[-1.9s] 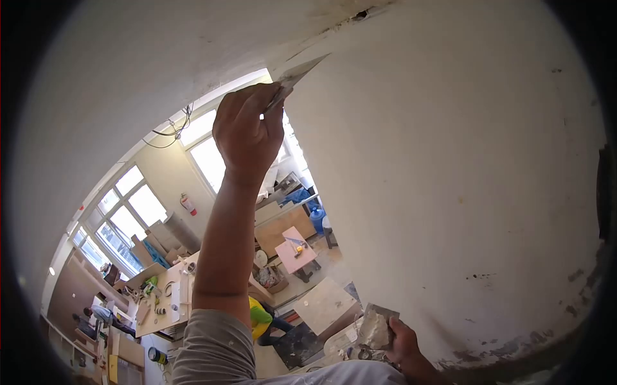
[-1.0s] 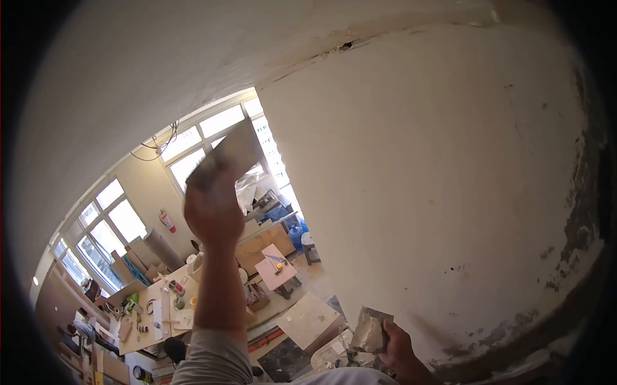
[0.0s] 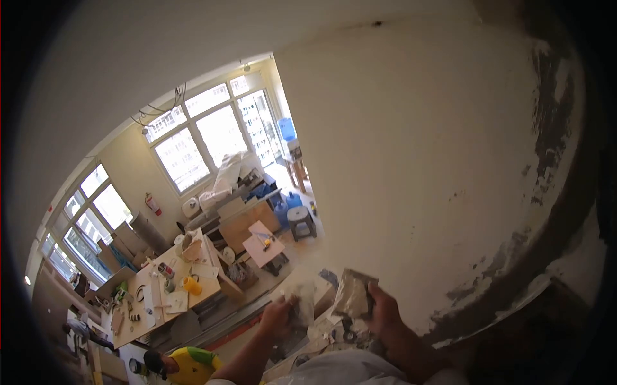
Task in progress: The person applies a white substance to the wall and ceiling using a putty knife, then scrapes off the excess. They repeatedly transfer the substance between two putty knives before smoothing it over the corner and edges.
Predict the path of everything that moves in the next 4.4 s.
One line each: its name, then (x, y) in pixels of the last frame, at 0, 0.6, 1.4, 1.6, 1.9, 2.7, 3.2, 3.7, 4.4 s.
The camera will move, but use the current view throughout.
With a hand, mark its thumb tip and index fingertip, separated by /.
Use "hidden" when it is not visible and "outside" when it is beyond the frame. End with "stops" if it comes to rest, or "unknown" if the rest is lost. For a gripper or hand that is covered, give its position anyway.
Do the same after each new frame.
flat steel putty knife: (300, 301) (327, 280) (321, 38) (322, 35) (287, 48) (308, 52) (275, 51) (340, 289) (314, 306)
steel putty knife with mound of white putty: (354, 295) (358, 274) (375, 286) (376, 284) (381, 285) (379, 286) (378, 283) (359, 287) (344, 299)
left hand: (295, 301)/(297, 301) (321, 280)/(315, 275) (311, 46)/(310, 43) (313, 42)/(310, 40) (284, 61)/(282, 57) (302, 60)/(303, 55) (272, 61)/(268, 59) (335, 278)/(342, 281) (308, 303)/(309, 300)
right hand: (373, 282)/(360, 283) (368, 269)/(363, 271) (377, 288)/(377, 283) (379, 299)/(381, 284) (383, 298)/(386, 283) (380, 299)/(383, 285) (383, 279)/(380, 280) (367, 274)/(356, 278) (352, 288)/(345, 291)

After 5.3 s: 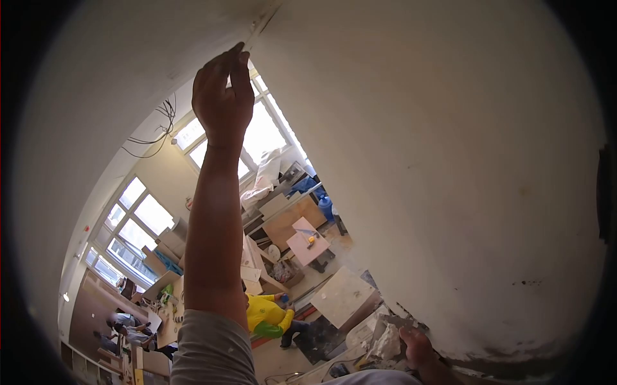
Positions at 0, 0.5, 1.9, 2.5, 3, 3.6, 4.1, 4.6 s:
flat steel putty knife: (248, 40) (219, 42) (314, 361) outside outside outside outside outside
steel putty knife with mound of white putty: (393, 339) (397, 339) (340, 359) (273, 374) (260, 373) (238, 381) outside outside
left hand: (241, 58)/(241, 50) (219, 51)/(207, 54) (305, 351)/(316, 356) outside outside outside outside outside
right hand: (396, 354)/(399, 331) (403, 342)/(402, 330) (343, 343)/(330, 349) (270, 362)/(266, 370) (260, 363)/(258, 365) (244, 381)/(243, 379) outside outside

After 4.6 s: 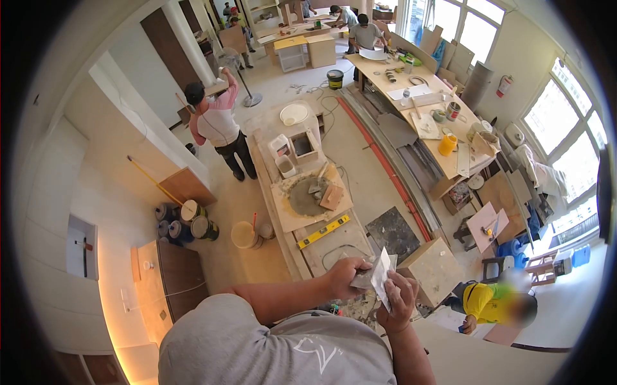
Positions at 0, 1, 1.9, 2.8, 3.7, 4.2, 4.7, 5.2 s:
flat steel putty knife: (369, 276) (367, 258) (407, 293) (409, 280) (436, 324) (467, 368) hidden hidden
steel putty knife with mound of white putty: (383, 278) (383, 289) (420, 269) (442, 300) (450, 368) (437, 383) outside outside
left hand: (370, 275)/(375, 269) (359, 248)/(366, 251) (385, 303)/(409, 294) (393, 277)/(412, 277) (444, 318)/(442, 316) (469, 369)/(474, 358) unknown
right hand: (383, 294)/(387, 281) (390, 300)/(387, 284) (432, 283)/(422, 274) (462, 306)/(454, 293) (459, 377)/(460, 365) outside outside outside

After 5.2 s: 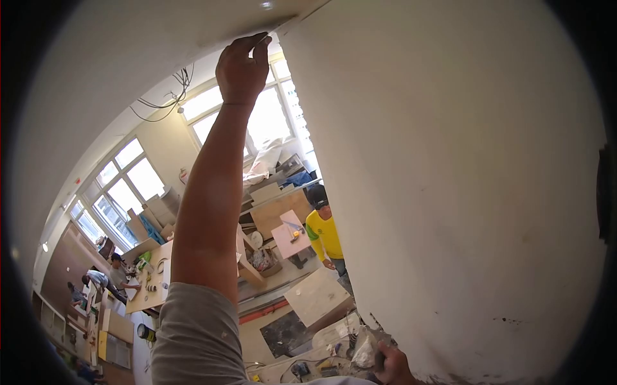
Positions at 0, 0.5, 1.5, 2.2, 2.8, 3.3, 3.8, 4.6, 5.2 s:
flat steel putty knife: (273, 29) (242, 52) (268, 36) (290, 286) (312, 361) (322, 358) (326, 360) (328, 327) hidden
steel putty knife with mound of white putty: (369, 348) (375, 348) (371, 349) (360, 346) (356, 364) (366, 372) (379, 376) (375, 348) (379, 345)
left hand: (266, 40)/(265, 37) (236, 64)/(233, 61) (270, 43)/(266, 41) (278, 280)/(286, 281) (304, 353)/(310, 354) (313, 360)/(320, 355) (319, 360)/(325, 358) (321, 334)/(319, 325) unknown
right hand: (382, 342)/(380, 356) (385, 343)/(378, 346) (369, 362)/(377, 342) (368, 348)/(364, 342) (373, 362)/(362, 357) (383, 369)/(371, 365) (400, 373)/(386, 368) (386, 355)/(385, 344) (395, 343)/(384, 342)

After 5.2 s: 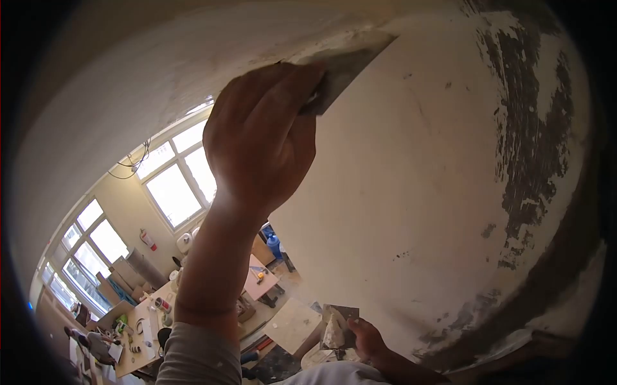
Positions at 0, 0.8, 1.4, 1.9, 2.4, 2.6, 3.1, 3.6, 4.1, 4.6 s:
flat steel putty knife: (342, 73) (261, 64) (207, 69) (253, 64) (308, 83) (242, 65) (293, 57) (252, 209) (279, 335) (244, 275)
steel putty knife with mound of white putty: (339, 327) (352, 325) (354, 326) (359, 328) (359, 329) (359, 330) (359, 329) (355, 324) (321, 317) (315, 332)
left hand: (300, 85)/(309, 72) (254, 90)/(243, 73) (203, 87)/(184, 88) (245, 81)/(233, 81) (268, 98)/(265, 97) (237, 80)/(227, 87) (266, 85)/(257, 79) (236, 219)/(238, 220) (276, 334)/(277, 330) (233, 280)/(230, 275)
right hand: (351, 321)/(344, 325) (361, 332)/(359, 320) (356, 336)/(359, 318) (369, 325)/(365, 322) (366, 346)/(366, 325) (364, 347)/(365, 324) (371, 336)/(366, 326) (366, 330)/(362, 318) (333, 310)/(322, 310) (324, 331)/(322, 327)

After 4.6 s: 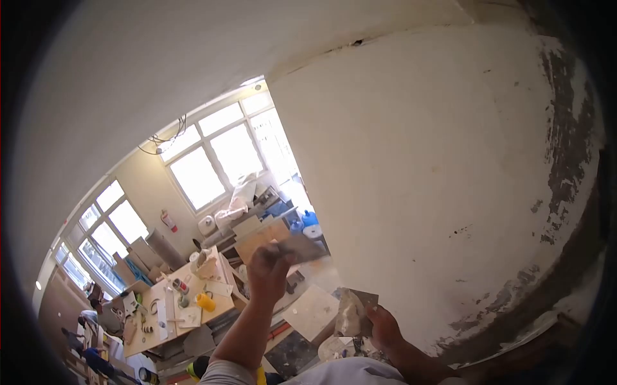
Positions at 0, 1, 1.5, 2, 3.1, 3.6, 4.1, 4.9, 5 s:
flat steel putty knife: (301, 250) (330, 58) (423, 49) (411, 68) (371, 34) (278, 96) (258, 69) (185, 98) (344, 88)
steel putty knife with mound of white putty: (356, 314) (384, 306) (381, 308) (383, 310) (383, 311) stops
left hand: (288, 255)/(285, 250) (327, 77)/(323, 67) (389, 58)/(400, 37) (380, 83)/(394, 65) (338, 54)/(340, 39) (272, 119)/(252, 100) (257, 77)/(264, 83) (211, 130)/(186, 120) (319, 133)/(309, 96)
right hand: (365, 313)/(362, 309) (390, 310)/(388, 303) (394, 300)/(385, 304) (395, 301)/(388, 306) (396, 326)/(393, 306) stops

